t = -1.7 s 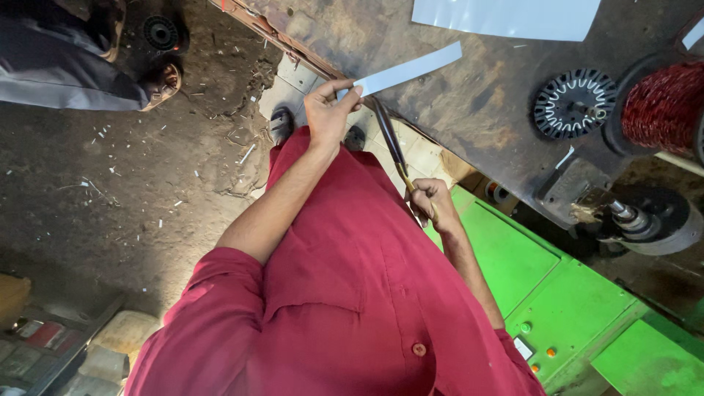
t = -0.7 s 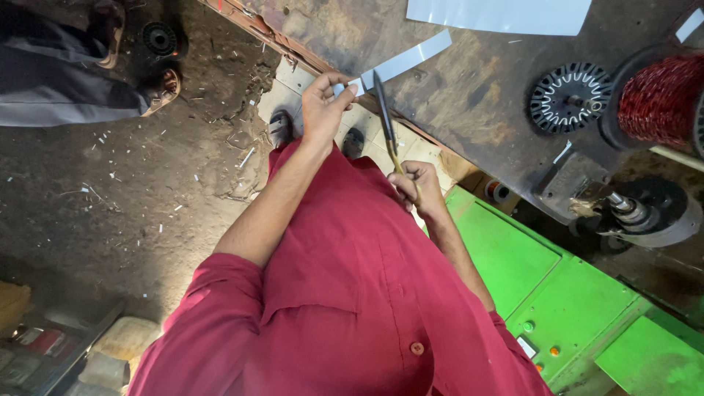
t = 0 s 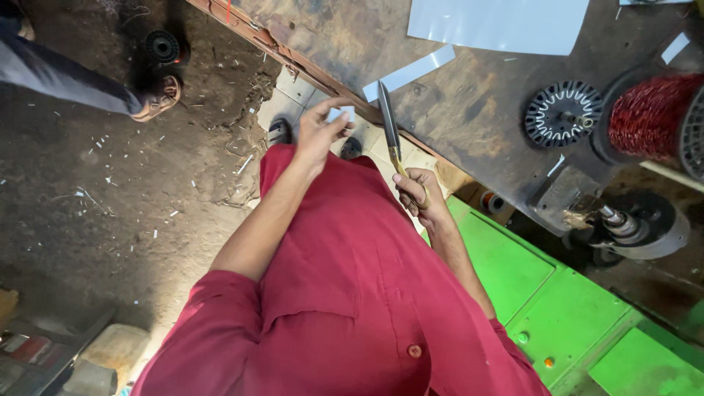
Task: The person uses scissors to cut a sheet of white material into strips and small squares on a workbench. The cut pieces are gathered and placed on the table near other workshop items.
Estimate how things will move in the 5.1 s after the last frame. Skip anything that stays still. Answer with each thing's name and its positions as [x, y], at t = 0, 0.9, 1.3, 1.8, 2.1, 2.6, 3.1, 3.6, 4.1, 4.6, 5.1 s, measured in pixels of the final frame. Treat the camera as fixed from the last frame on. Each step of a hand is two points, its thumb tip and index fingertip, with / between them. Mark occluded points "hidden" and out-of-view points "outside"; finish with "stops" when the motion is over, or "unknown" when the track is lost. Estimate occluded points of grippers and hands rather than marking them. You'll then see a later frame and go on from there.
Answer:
brass-handled scissors: [394, 151] [396, 145] [405, 143] [395, 147] [395, 147] [396, 146] [397, 147] [397, 172] [379, 161] [379, 162] [403, 138]
white plastic strip: [409, 73] [409, 73] [410, 74] [384, 90] [384, 89] [387, 88] [388, 86] [388, 82] [392, 81] [395, 74] [394, 72]
stack of small white pieces: [341, 114] [346, 119] [361, 115] [332, 116] [334, 117] [338, 113] [341, 111] [340, 105] [343, 105] [348, 104] [368, 94]
left hand: [347, 116]/[347, 104] [351, 117]/[355, 114] [349, 119]/[377, 85] [339, 116]/[341, 112] [341, 114]/[340, 107] [343, 112]/[342, 102] [348, 107]/[346, 99] [347, 102]/[345, 93] [348, 102]/[346, 94] [349, 103]/[348, 96] [370, 92]/[370, 87]
right hand: [395, 175]/[400, 190] [403, 171]/[405, 188] [412, 169]/[413, 187] [401, 173]/[404, 188] [400, 172]/[403, 188] [400, 172]/[404, 187] [400, 172]/[405, 186] [413, 198]/[411, 209] [383, 185]/[390, 199] [377, 191]/[393, 201] [401, 167]/[408, 182]

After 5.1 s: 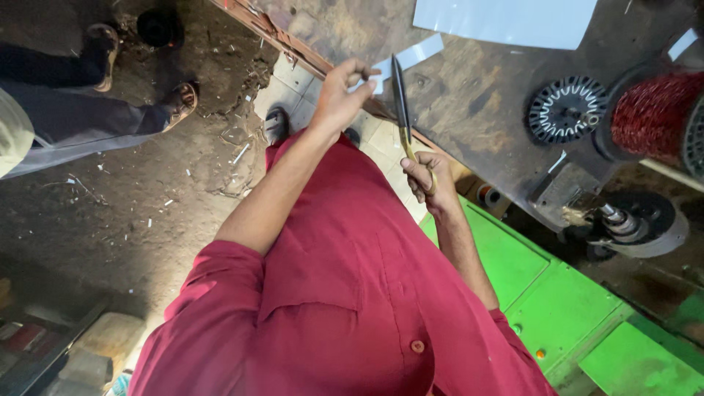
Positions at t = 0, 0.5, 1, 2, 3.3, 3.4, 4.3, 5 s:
brass-handled scissors: [405, 131] [393, 140] [392, 142] [402, 155] [387, 149] [394, 143] [395, 134] [392, 137]
white plastic strip: [408, 57] [408, 57] [391, 71] [389, 71] [396, 59] [396, 59] [396, 59] [382, 69]
stack of small white pieces: [371, 85] [339, 99] [347, 93] [345, 92] [356, 89] [356, 84] [339, 99] [343, 92]
left hand: [372, 83]/[372, 77] [340, 100]/[340, 92] [357, 91]/[352, 84] [356, 87]/[354, 81] [359, 88]/[358, 83] [362, 84]/[359, 80] [341, 101]/[341, 90] [355, 88]/[348, 77]
right hand: [403, 161]/[409, 176] [397, 167]/[402, 182] [395, 169]/[401, 184] [412, 178]/[409, 194] [385, 179]/[399, 190] [391, 176]/[402, 187] [398, 159]/[403, 176] [395, 164]/[400, 179]

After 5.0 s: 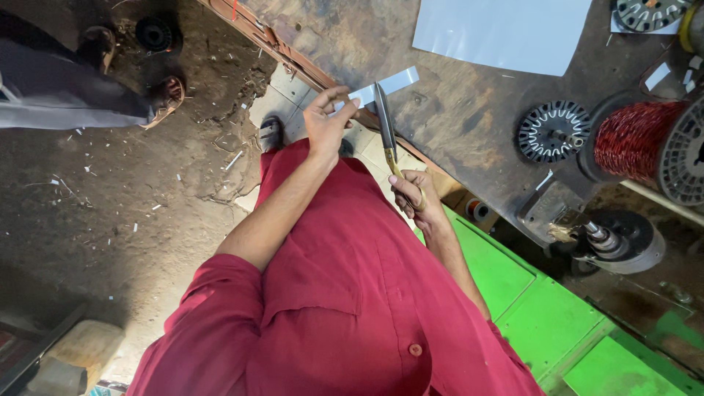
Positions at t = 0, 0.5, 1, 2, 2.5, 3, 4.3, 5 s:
brass-handled scissors: [389, 151] [389, 155] [387, 171] [438, 132] [481, 107] [481, 107] [482, 107] [473, 141]
white plastic strip: [384, 87] [382, 90] [384, 88] [409, 63] [406, 63] [379, 103] [384, 101] [386, 95]
left hand: [355, 103]/[349, 92] [352, 103]/[350, 94] [353, 98]/[350, 89] [345, 99]/[340, 91] [336, 108]/[338, 100] [352, 112]/[350, 100] [364, 109]/[363, 99] [365, 104]/[363, 95]
right hand: [391, 177]/[396, 191] [392, 181]/[396, 196] [399, 196]/[397, 209] [423, 155]/[426, 160] [395, 107]/[414, 68] [358, 148]/[373, 109] [452, 146]/[476, 113] [459, 166]/[463, 169]

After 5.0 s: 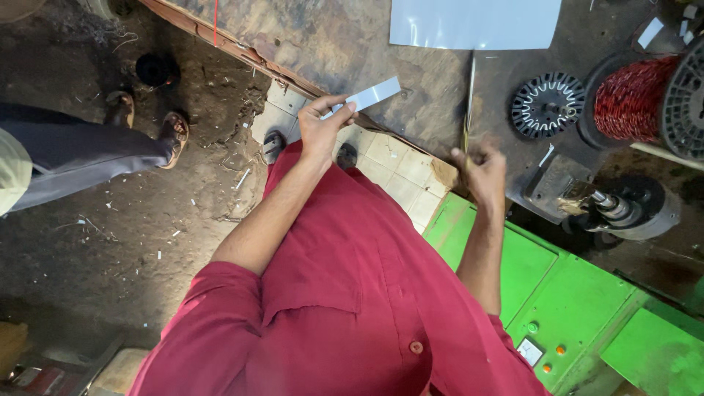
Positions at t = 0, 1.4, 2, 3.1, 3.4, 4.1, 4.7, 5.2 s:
brass-handled scissors: [468, 126] [419, 143] [461, 93] [461, 93] [464, 111] [465, 111] [422, 121] [416, 117]
white plastic strip: [373, 95] [392, 76] [387, 80] [408, 77] [393, 44] [418, 38] [425, 30] [415, 17]
stack of small white pieces: [338, 109] [349, 101] [336, 99] [369, 69] [349, 28] [373, 28] [391, 25] [378, 18]
left hand: [352, 106]/[350, 98] [354, 102]/[351, 97] [341, 98]/[339, 91] [385, 73]/[385, 65] [364, 31]/[365, 23] [392, 30]/[393, 20] [401, 23]/[399, 15] [390, 15]/[389, 6]
right hand: [456, 153]/[460, 156] [413, 166]/[419, 171] [371, 131]/[383, 88] [434, 66]/[429, 54] [444, 125]/[458, 120] [457, 138]/[467, 118] [436, 139]/[424, 152] [429, 145]/[417, 156]

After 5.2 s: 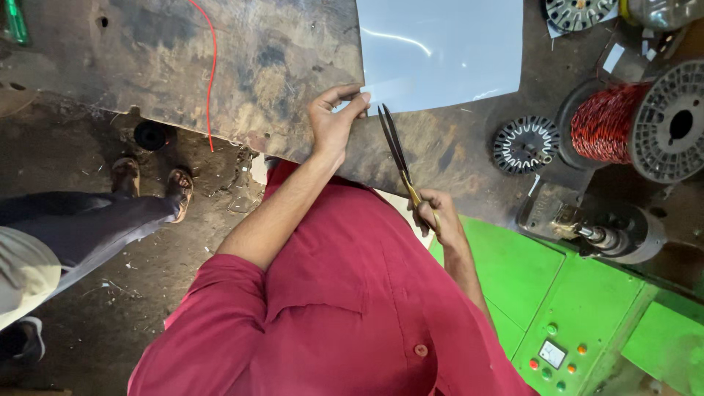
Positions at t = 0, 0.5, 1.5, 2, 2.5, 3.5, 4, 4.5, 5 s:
brass-handled scissors: [405, 174] [392, 152] [435, 123] stops
white plastic strip: [388, 91] [391, 97] [398, 97] [381, 138] [427, 181] [398, 130] [386, 110] stops
stack of small white pieces: [355, 100] [359, 105] [353, 106] [332, 112] [344, 118] [348, 115] [361, 121] [355, 120] [351, 119]
left hand: [366, 97]/[363, 88] [367, 101]/[366, 92] [356, 106]/[354, 98] [336, 111]/[337, 103] [348, 116]/[347, 109] [352, 114]/[353, 107] [366, 120]/[367, 111] stops
right hand: [421, 204]/[412, 210] [408, 182]/[398, 195] [420, 162]/[435, 157] [370, 184]/[378, 146] [452, 176]/[449, 166] [523, 327]/[590, 345] [398, 104]/[410, 80] [394, 111]/[407, 92] [394, 115]/[401, 95]

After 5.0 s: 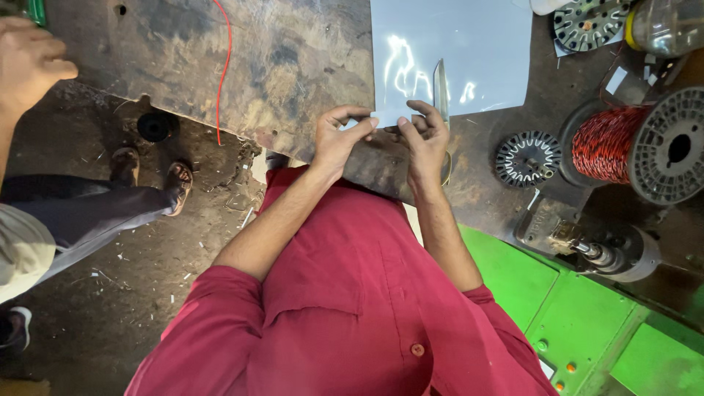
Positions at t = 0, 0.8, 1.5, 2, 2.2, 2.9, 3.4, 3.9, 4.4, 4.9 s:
brass-handled scissors: [443, 118] [447, 124] [446, 121] [443, 125] [443, 127] [421, 180] [393, 158] [390, 161] [448, 122] [450, 123]
white plastic strip: [389, 118] [391, 120] [393, 119] [398, 118] [396, 114] [387, 95] [391, 102] [393, 105] [398, 115] [403, 125]
stack of small white pieces: [359, 122] [361, 121] [367, 123] [362, 120] [361, 117] [360, 101] [369, 107] [369, 109] [360, 116] [366, 128]
left hand: [374, 122]/[373, 113] [376, 121]/[377, 112] [382, 123]/[382, 110] [378, 120]/[378, 112] [376, 117]/[377, 109] [370, 99]/[368, 90] [373, 109]/[372, 101] [370, 112]/[368, 105] [363, 114]/[364, 105] [370, 126]/[368, 120]
right hand: [401, 120]/[409, 102] [422, 157]/[439, 128] [404, 120]/[406, 111] [429, 142]/[440, 125] [431, 171]/[443, 150] [443, 204]/[424, 213] [398, 186]/[400, 199] [388, 192]/[397, 203] [431, 149]/[438, 135] [404, 116]/[406, 111]

